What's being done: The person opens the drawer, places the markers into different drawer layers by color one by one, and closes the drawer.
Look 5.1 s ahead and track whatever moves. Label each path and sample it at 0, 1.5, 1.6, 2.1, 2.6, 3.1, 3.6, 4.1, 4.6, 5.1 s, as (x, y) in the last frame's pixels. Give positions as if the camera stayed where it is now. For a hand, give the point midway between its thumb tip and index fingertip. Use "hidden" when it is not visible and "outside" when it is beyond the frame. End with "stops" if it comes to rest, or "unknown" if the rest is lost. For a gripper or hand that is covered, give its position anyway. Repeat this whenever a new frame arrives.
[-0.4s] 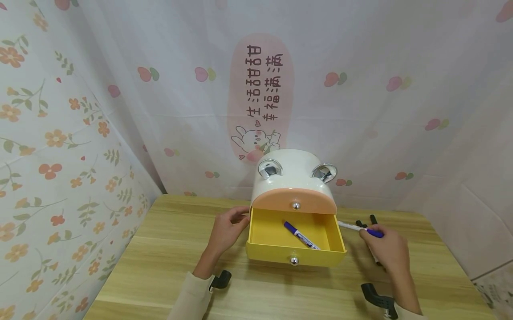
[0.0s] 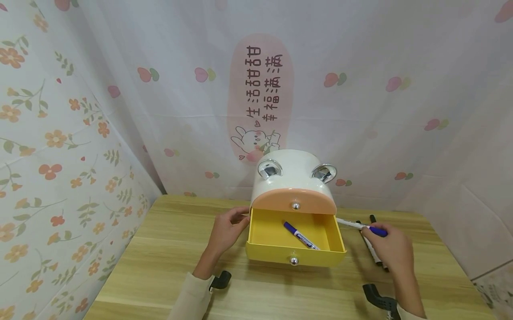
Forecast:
white marker with blue cap: (361, 227) (369, 223) (371, 224) (368, 226) (349, 227) (335, 228) (330, 229) (324, 231) (323, 225) (317, 222)
right hand: (371, 228) (380, 226) (381, 227) (378, 231) (360, 231) (346, 232) (340, 232) (333, 233) (332, 229) (324, 225)

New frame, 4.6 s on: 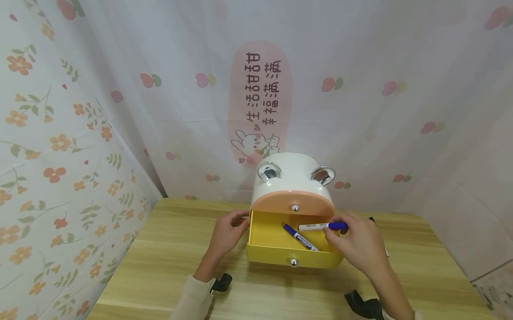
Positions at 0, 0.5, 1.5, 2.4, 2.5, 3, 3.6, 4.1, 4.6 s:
white marker with blue cap: (322, 227) (316, 223) (308, 227) (300, 229) (300, 229) (299, 229) (299, 233) stops
right hand: (331, 230) (323, 226) (317, 229) (314, 236) (314, 238) (315, 240) (315, 244) (316, 242) (322, 231)

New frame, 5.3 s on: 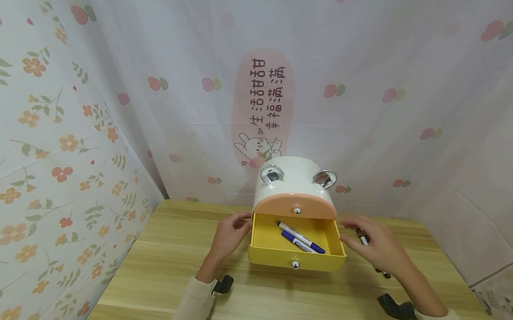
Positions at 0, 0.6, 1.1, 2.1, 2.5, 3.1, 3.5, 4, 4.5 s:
right hand: (344, 233) (369, 236) (372, 241) (360, 251) (352, 256) (344, 262) (344, 261) (341, 257) (340, 247)

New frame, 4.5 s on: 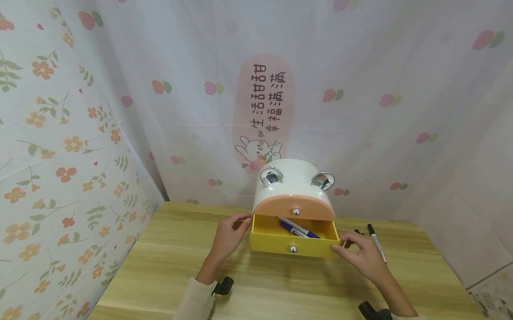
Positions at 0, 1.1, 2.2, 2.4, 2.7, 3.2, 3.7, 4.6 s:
right hand: (338, 248) (333, 224) (329, 220) (329, 221) (329, 221) (327, 236) (311, 252) (289, 252)

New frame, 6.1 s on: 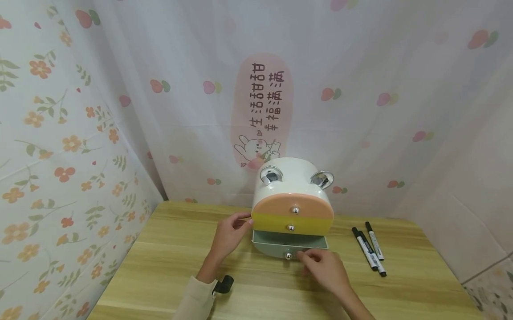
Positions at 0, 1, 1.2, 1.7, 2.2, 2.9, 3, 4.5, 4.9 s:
pale green drawer: (289, 245) (288, 246) (289, 250) (289, 257) (291, 260) stops
right hand: (302, 257) (327, 244) (328, 251) (332, 266) (334, 273) (340, 265) (344, 261) (385, 250) (385, 251)

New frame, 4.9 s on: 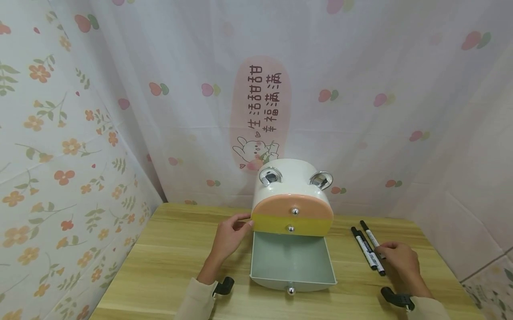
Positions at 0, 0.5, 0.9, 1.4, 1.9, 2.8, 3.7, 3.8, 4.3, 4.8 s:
white marker with black cap: (372, 239) (373, 238) (374, 234) (367, 227) (365, 239) (302, 245) (285, 257) (284, 257) (285, 260) (289, 260)
right hand: (384, 251) (386, 251) (390, 245) (385, 239) (385, 252) (321, 251) (305, 264) (305, 264) (304, 266) (303, 269)

